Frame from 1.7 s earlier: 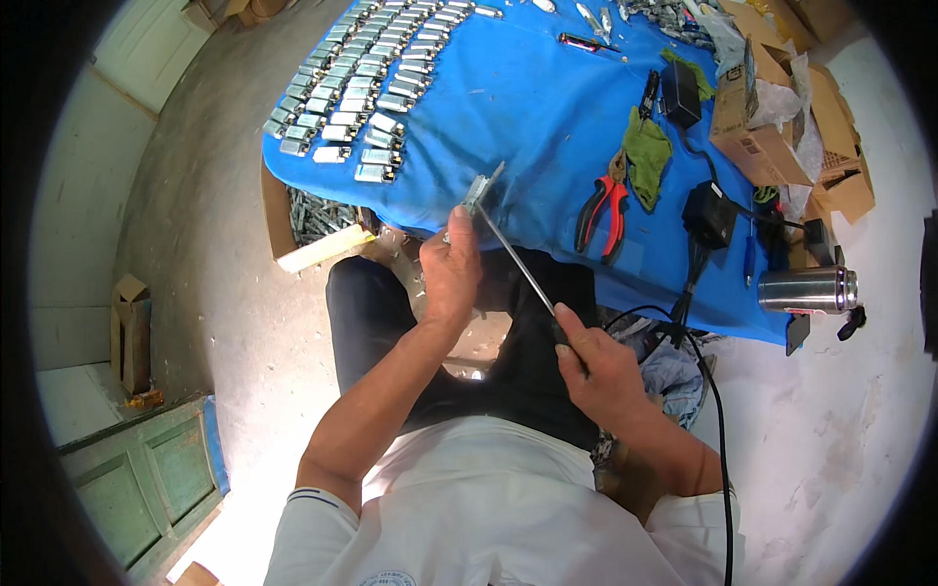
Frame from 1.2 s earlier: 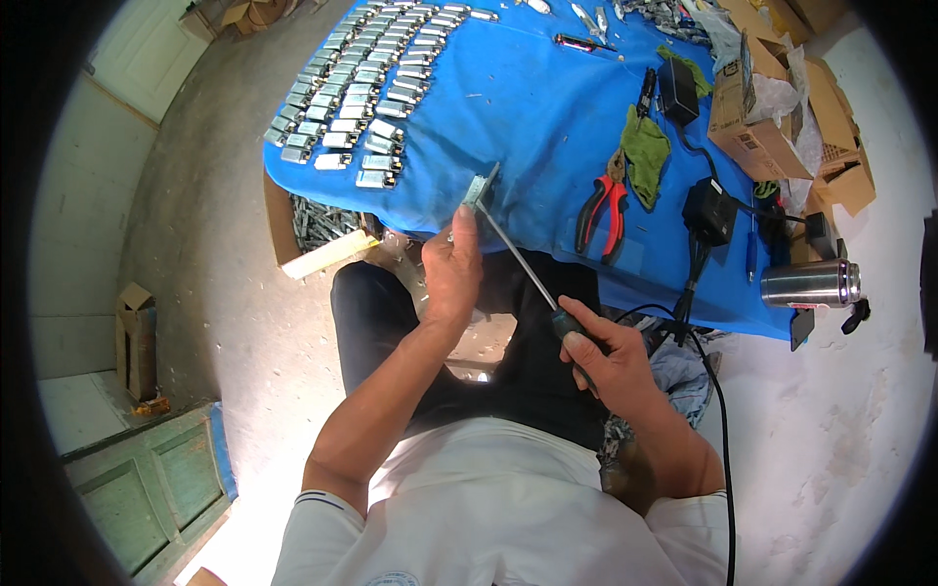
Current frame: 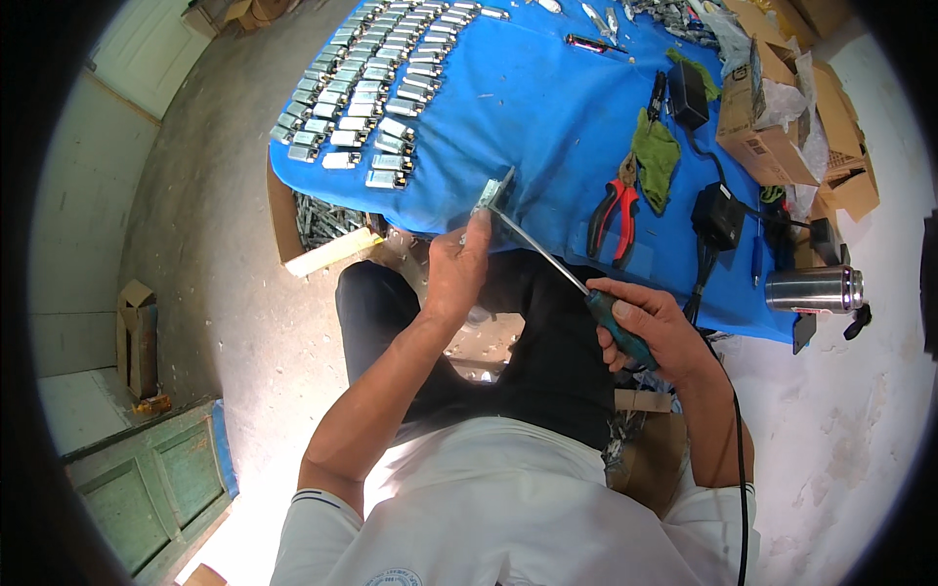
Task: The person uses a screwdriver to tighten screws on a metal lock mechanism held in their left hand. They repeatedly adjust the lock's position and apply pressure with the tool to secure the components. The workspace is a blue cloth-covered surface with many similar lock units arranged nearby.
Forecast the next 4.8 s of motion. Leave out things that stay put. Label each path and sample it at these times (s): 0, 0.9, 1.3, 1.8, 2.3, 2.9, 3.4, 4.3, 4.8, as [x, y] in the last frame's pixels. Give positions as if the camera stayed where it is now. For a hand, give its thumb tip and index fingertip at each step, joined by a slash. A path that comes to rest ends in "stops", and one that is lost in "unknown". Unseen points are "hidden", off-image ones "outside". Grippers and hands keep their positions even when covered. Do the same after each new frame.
long screwdriver with teal handle: [575, 283] [562, 290] [561, 293] [554, 296] [560, 298] [570, 291] [556, 289] [569, 279] [557, 279]
metal lock mechanism: [491, 195] [486, 195] [482, 198] [481, 196] [476, 192] [482, 194] [475, 191] [475, 194] [467, 189]
left hand: [481, 212]/[490, 258] [477, 205]/[473, 253] [474, 214]/[462, 255] [486, 213]/[486, 256] [476, 209]/[480, 260] [478, 210]/[485, 263] [478, 212]/[490, 258] [486, 216]/[481, 253] [478, 213]/[481, 254]
right hand: [615, 303]/[592, 285] [587, 330]/[577, 297] [596, 328]/[576, 304] [585, 329]/[567, 306] [597, 322]/[574, 298] [615, 315]/[590, 294] [597, 317]/[578, 295] [615, 296]/[590, 282] [595, 307]/[579, 288]

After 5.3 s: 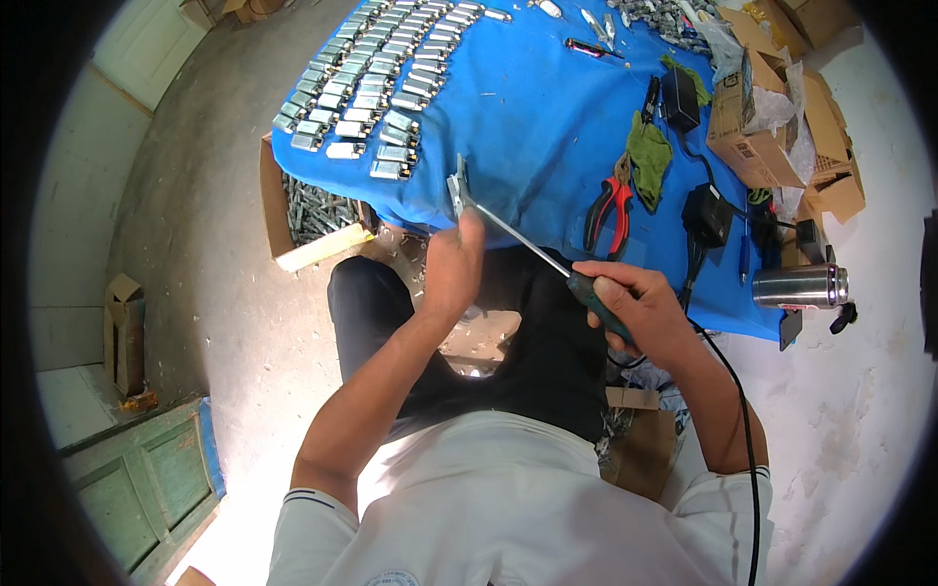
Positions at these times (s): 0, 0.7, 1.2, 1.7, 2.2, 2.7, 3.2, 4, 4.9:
long screwdriver with teal handle: [561, 270] [552, 274] [552, 265] [571, 247] [557, 262] [569, 263] [568, 254] [578, 239] [582, 180]
left hand: [469, 212]/[473, 249] [473, 213]/[472, 246] [481, 215]/[480, 251] [483, 214]/[476, 251] [474, 205]/[465, 248] [482, 218]/[471, 254] [479, 221]/[469, 258] [466, 206]/[452, 252] [479, 215]/[473, 267]
right hand: [597, 290]/[580, 269] [585, 301]/[570, 273] [580, 316]/[573, 276] [612, 286]/[595, 248] [592, 287]/[570, 272] [599, 311]/[595, 272] [602, 300]/[593, 261] [614, 284]/[601, 246] [649, 209]/[612, 182]

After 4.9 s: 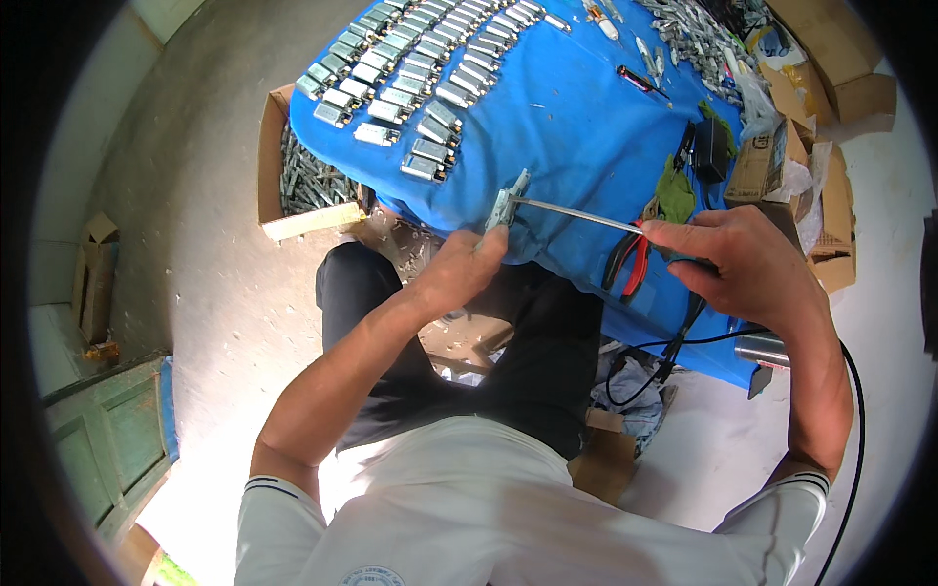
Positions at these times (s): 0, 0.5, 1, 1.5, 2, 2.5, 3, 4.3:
long screwdriver with teal handle: [627, 227] [611, 234] [600, 237] [599, 240] [602, 244] [596, 244] [619, 204] [537, 101]
metal lock mechanism: [504, 207] [493, 197] [487, 192] [486, 192] [487, 189] [479, 191] [482, 188] [477, 201]
left hand: [505, 231]/[485, 281] [495, 222]/[465, 263] [471, 204]/[452, 251] [473, 201]/[452, 253] [473, 201]/[455, 252] [456, 190]/[436, 247] [460, 187]/[440, 245] [419, 189]/[414, 236]
right hand: [683, 270]/[657, 237] [664, 278]/[641, 246] [642, 283]/[627, 241] [647, 282]/[627, 245] [641, 281]/[623, 248] [645, 285]/[616, 252] [667, 226]/[676, 210] [552, 41]/[594, 35]

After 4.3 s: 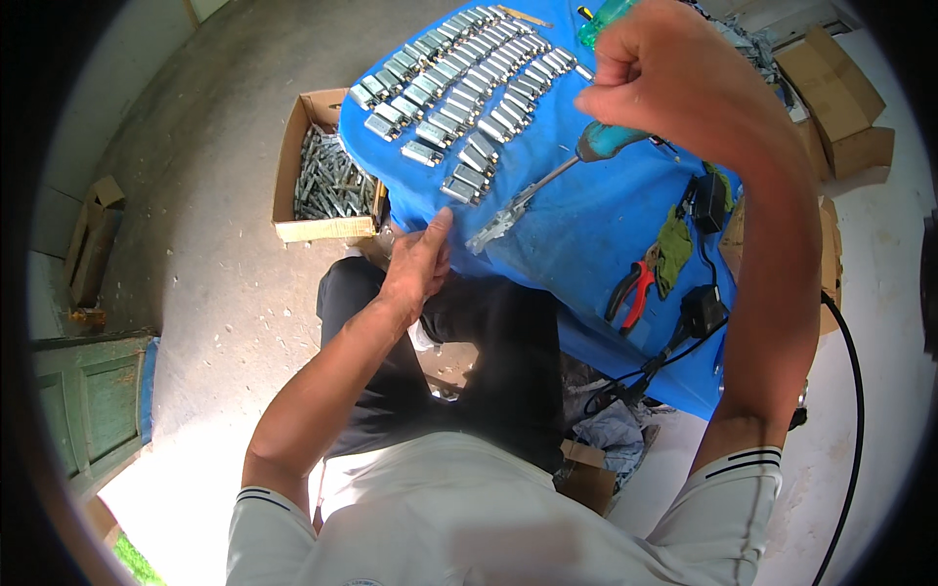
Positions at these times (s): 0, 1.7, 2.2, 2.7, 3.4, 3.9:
long screwdriver with teal handle: [586, 149] [568, 141] [585, 134] [588, 150] [676, 227] [634, 305]
metal lock mechanism: [500, 224] [500, 224] [500, 224] [500, 224] [500, 224] [519, 220]
left hand: [449, 211]/[439, 253] [612, 152]/[584, 183] [631, 147]/[604, 158] [612, 172]/[570, 192] [458, 233]/[460, 279] [495, 230]/[489, 270]

